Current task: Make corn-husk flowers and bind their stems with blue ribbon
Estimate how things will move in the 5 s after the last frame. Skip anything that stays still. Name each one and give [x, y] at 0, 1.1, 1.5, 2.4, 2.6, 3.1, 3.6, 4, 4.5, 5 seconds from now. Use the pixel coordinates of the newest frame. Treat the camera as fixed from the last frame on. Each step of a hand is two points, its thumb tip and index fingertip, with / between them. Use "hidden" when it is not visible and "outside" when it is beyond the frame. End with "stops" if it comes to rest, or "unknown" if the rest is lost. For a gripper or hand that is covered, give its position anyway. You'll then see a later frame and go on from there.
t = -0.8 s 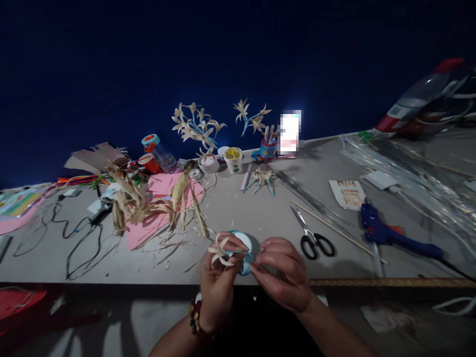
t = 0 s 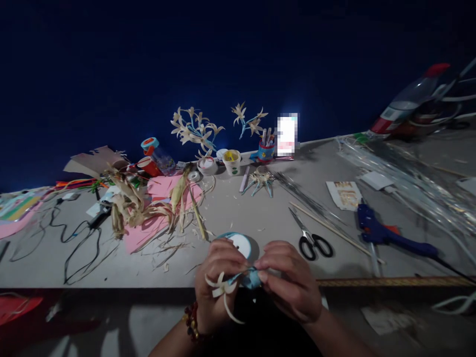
corn-husk flower with blue-wrapped stem: [227, 285] [228, 293] [224, 281] [215, 271] [214, 269] [215, 248] [215, 232] [221, 229] [230, 227] [244, 226]
left hand: [243, 272]/[250, 274] [245, 281]/[252, 275] [238, 271]/[247, 263] [232, 265]/[239, 257] [230, 265]/[237, 257] [232, 248]/[232, 249] [234, 239]/[230, 239] [240, 236]/[236, 238] [244, 236]/[240, 235] [252, 242]/[249, 237]

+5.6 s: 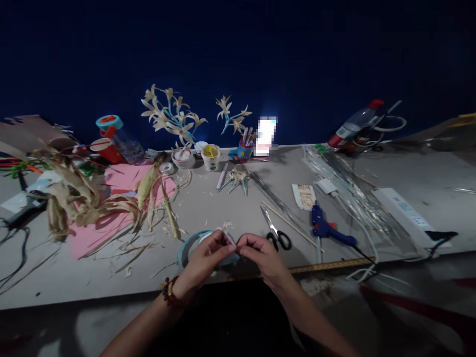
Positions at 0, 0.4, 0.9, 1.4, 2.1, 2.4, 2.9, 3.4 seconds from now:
corn-husk flower with blue-wrapped stem: [225, 232] [213, 227] [205, 221] [204, 220] [207, 223] [208, 223] stops
black-handled scissors: [274, 231] [274, 231] [277, 241] [247, 249] [241, 246] stops
left hand: [235, 246]/[233, 246] [226, 234]/[225, 235] [220, 224]/[215, 223] [220, 222]/[215, 222] [223, 225]/[218, 224] [224, 224]/[220, 224] [226, 224]/[223, 225] [228, 224]/[224, 225]
right hand: [237, 247]/[242, 254] [270, 239]/[273, 237] [279, 247]/[280, 247] [242, 265]/[251, 260] [238, 257]/[244, 257] stops

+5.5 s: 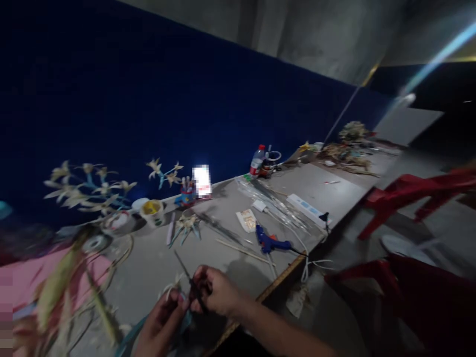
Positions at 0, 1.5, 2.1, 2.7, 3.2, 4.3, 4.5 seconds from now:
corn-husk flower with blue-wrapped stem: [173, 291] [197, 281] [208, 293] stops
black-handled scissors: [193, 285] hidden [245, 314] [237, 334] [235, 336] stops
left hand: [188, 301]/[183, 305] [199, 305]/[196, 310] [213, 308]/[209, 315] [217, 308]/[213, 314] [218, 309]/[212, 315] [216, 311]/[211, 316] [218, 313]/[212, 318]

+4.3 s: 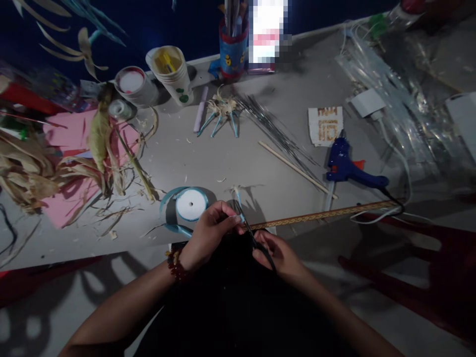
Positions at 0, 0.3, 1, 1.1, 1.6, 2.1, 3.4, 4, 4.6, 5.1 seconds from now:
spool of light blue ribbon: [191, 204] [191, 204] [191, 204] [191, 204] [191, 203] hidden [183, 209] [171, 218] [173, 214] [174, 214]
black-handled scissors: [254, 241] [254, 240] [252, 239] [254, 241] [285, 203] [274, 194] stops
left hand: [242, 217]/[234, 218] [243, 220]/[235, 220] [243, 219]/[235, 220] [242, 219]/[235, 220] [218, 221]/[213, 219] unknown
right hand: [249, 248]/[261, 250] [249, 247]/[255, 248] [247, 247]/[253, 247] [249, 250]/[256, 248] [274, 207]/[291, 210] [267, 203]/[276, 200] [174, 179]/[161, 174] [97, 224]/[135, 232] [132, 212]/[147, 219] [141, 208]/[151, 214]

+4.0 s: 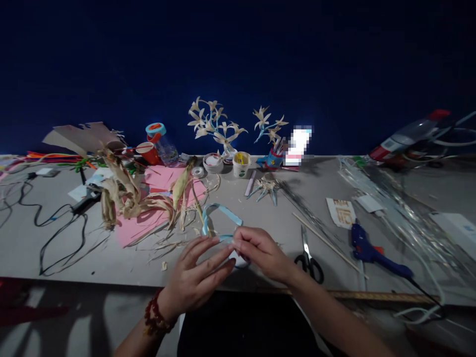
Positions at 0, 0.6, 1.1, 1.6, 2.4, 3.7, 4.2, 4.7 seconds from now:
corn-husk flower with blue-wrapped stem: hidden hidden hidden hidden hidden [270, 237] [263, 229] [266, 220]
spool of light blue ribbon: [238, 256] [240, 253] [242, 253] [244, 253] hidden [276, 250] stops
left hand: [216, 268]/[235, 263] [223, 266]/[241, 261] [223, 265]/[241, 258] [226, 267]/[244, 261] [257, 245]/[265, 222] [272, 244]/[270, 245] [268, 237]/[261, 238] [270, 232]/[263, 232]
right hand: [233, 241]/[241, 254] [243, 240]/[245, 248] [248, 239]/[246, 245] [250, 245]/[250, 251] unknown

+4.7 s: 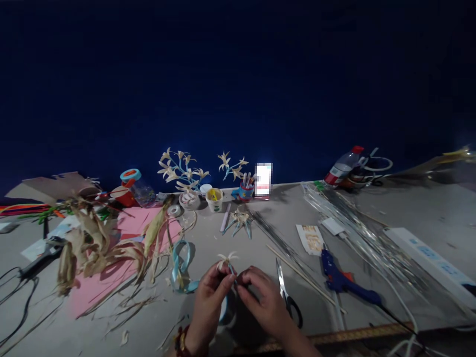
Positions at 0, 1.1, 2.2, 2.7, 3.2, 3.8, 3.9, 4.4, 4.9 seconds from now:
corn-husk flower with blue-wrapped stem: [229, 262] [249, 217] hidden hidden hidden hidden hidden hidden hidden
left hand: [233, 276]/[229, 276] [209, 304]/[224, 287] [204, 266]/[204, 252] [183, 281]/[188, 273] [193, 278]/[196, 271] [201, 277]/[206, 270] [215, 278]/[223, 271] [224, 270]/[230, 268] [241, 265]/[244, 271]
right hand: [241, 285]/[243, 292] [256, 271]/[245, 268] [277, 229]/[276, 223] [273, 221]/[274, 215] [288, 249]/[286, 251] [285, 250]/[287, 252] [280, 250]/[284, 249] [296, 253]/[299, 255] unknown

